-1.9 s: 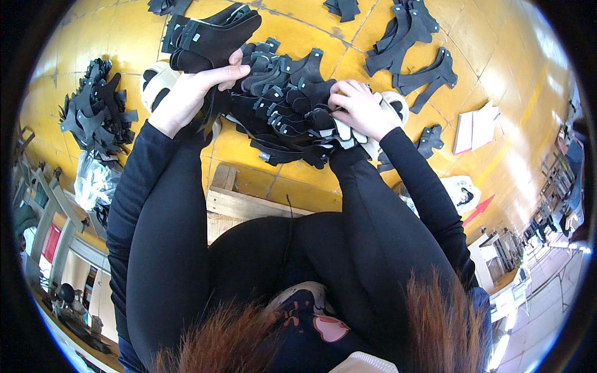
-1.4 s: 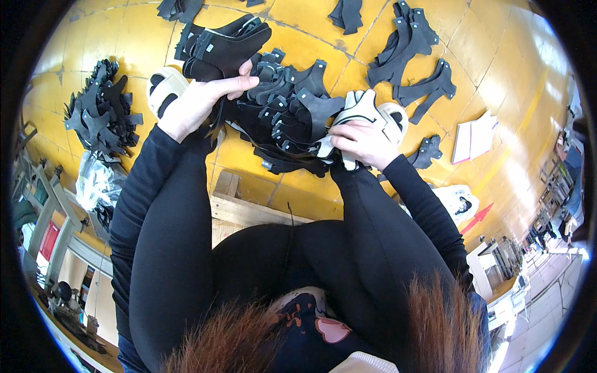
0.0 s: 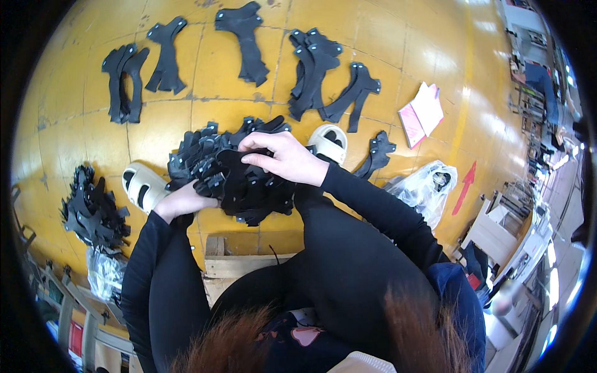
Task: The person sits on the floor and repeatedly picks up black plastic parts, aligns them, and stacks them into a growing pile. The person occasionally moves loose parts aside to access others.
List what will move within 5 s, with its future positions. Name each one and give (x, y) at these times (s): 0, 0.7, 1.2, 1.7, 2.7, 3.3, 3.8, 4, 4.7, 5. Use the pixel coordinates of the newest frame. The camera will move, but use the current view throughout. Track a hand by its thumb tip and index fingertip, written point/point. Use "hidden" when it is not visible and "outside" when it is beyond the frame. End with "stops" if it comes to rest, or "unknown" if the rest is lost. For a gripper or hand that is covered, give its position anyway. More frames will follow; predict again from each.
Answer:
stack of black Y-shaped pieces: (216, 175) (154, 194) (230, 131) (347, 91) (401, 76) stops
black Y-shaped piece: (239, 173) (370, 169) (376, 157) stops
left hand: (220, 201)/(226, 192) (179, 205)/(168, 199) (253, 142)/(241, 154) (313, 105)/(304, 95) (145, 225)/(153, 210) (226, 364)/(220, 342) (219, 371)/(209, 359) outside (189, 219)/(184, 211) (226, 179)/(218, 173)
right hand: (246, 162)/(243, 153) (372, 201)/(371, 197) (341, 132)/(338, 122) (347, 108)/(337, 104) (380, 107)/(388, 98) (316, 89)/(321, 80) (310, 154)/(295, 147) (300, 183)/(284, 185) (304, 185)/(293, 190) (301, 165)/(294, 166)

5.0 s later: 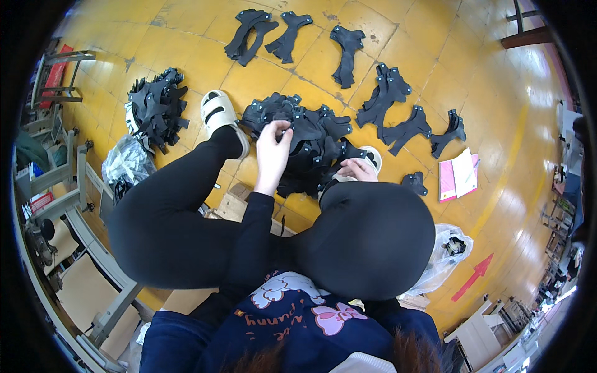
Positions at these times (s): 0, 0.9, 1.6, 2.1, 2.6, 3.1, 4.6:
black Y-shaped piece: hidden hidden hidden hidden hidden (311, 162) (327, 137)
left hand: (291, 131)/(287, 125) (296, 160)/(293, 155) (302, 160)/(299, 157) (319, 151)/(317, 149) (299, 165)/(296, 154) (297, 163)/(296, 156) (326, 156)/(324, 144)
right hand: (347, 161)/(341, 162) (324, 165)/(324, 165) (323, 171)/(323, 169) (375, 140)/(375, 137) (327, 161)/(324, 160) (315, 173)/(315, 170) (331, 135)/(335, 126)

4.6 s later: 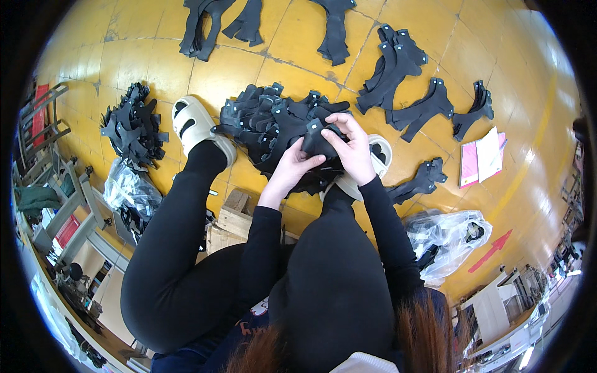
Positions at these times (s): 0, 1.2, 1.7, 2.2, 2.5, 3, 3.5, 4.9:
black Y-shaped piece: (317, 145) (210, 13) (201, 15) (199, 17) (194, 12) (194, 16) stops
left hand: (322, 158)/(319, 139) (227, 23)/(212, 12) (206, 30)/(189, 24) (228, 32)/(221, 32) (208, 5)/(211, 11) (195, 18)/(188, 22) (209, 77)/(217, 63) (195, 125)/(177, 112)
right hand: (324, 134)/(328, 121) (352, 164)/(359, 148) (352, 171)/(355, 156) (352, 171)/(354, 156) (351, 171)/(352, 158) (352, 171)/(351, 160) (352, 170)/(349, 164) (352, 166)/(348, 162)

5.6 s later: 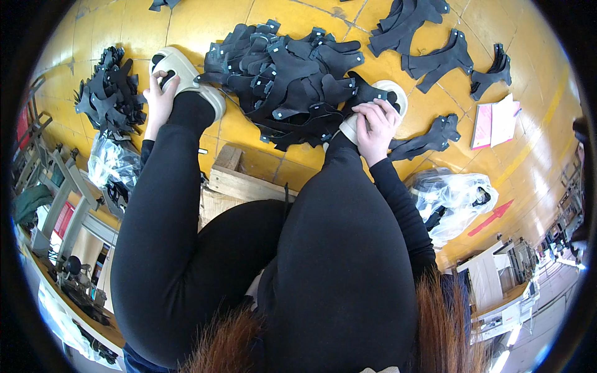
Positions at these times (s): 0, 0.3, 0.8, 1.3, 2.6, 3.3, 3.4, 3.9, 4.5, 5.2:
black Y-shaped piece: hidden hidden hidden (221, 59) (203, 89) (215, 76) (221, 70) (304, 13) (427, 39) (435, 141)
left hand: (177, 80)/(165, 74) (176, 79)/(165, 74) (188, 74)/(186, 65) (230, 58)/(231, 54) (190, 98)/(197, 93) (183, 91)/(195, 85) (184, 80)/(196, 71) (244, 86)/(246, 100) (234, 84)/(243, 81) (187, 86)/(194, 81)
right hand: (361, 115)/(357, 110) (360, 115)/(356, 110) (362, 117)/(358, 111) (300, 59)/(300, 48) (278, 73)/(268, 55) (219, 107)/(213, 95) (219, 100)/(217, 104) (291, 19)/(273, 14) (397, 32)/(406, 35) (419, 134)/(421, 134)

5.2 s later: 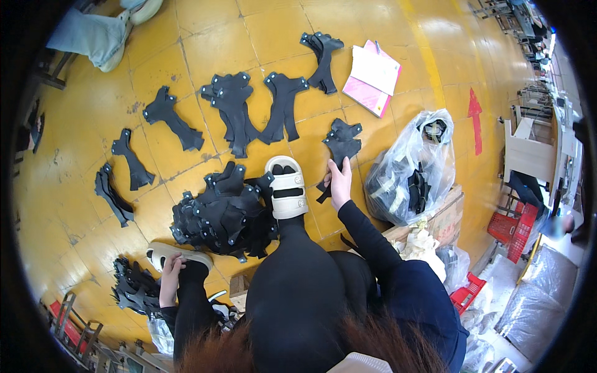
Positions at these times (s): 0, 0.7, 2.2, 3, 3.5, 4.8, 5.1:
black Y-shaped piece: (340, 154) (323, 56) stops
left hand: (178, 260)/(180, 254) (170, 279)/(173, 272) (174, 263)/(177, 253) (176, 252)/(179, 245) (179, 247)/(182, 240) (196, 232)/(195, 229) (197, 232)/(196, 231)
right hand: (330, 161)/(335, 157) (320, 56)/(336, 52) (222, 117)/(229, 84) (226, 206)/(214, 196) (227, 208)/(221, 202) (221, 201)/(218, 197) (218, 211)/(212, 208)

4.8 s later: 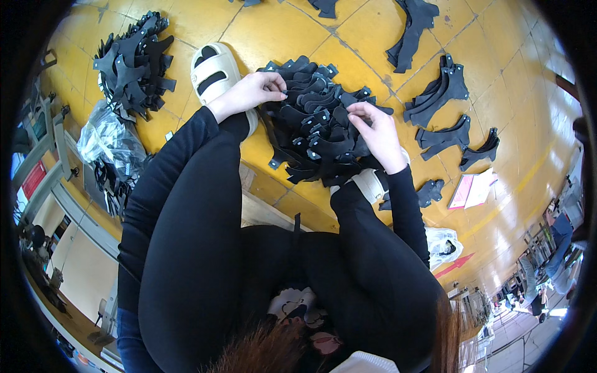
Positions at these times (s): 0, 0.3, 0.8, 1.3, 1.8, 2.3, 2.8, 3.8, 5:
black Y-shaped piece: hidden hidden (303, 119) (303, 123) (321, 93) (282, 59) (276, 56) (274, 61) (293, 85)
black Y-shaped piece: hidden hidden hidden hidden hidden hidden hidden (323, 131) (340, 106)
left hand: (283, 97)/(282, 92) (282, 98)/(280, 95) (291, 105)/(288, 104) (288, 115)/(291, 114) (319, 116)/(334, 71) (297, 67)/(290, 79) (292, 66)/(288, 73) (285, 69)/(282, 75) (296, 115)/(300, 106)
right hand: (352, 119)/(351, 111) (336, 119)/(334, 109) (328, 122)/(325, 113) (318, 129)/(320, 122) (331, 97)/(334, 88) (342, 104)/(341, 97) (356, 103)/(355, 90) (319, 119)/(324, 115) (354, 85)/(359, 67)

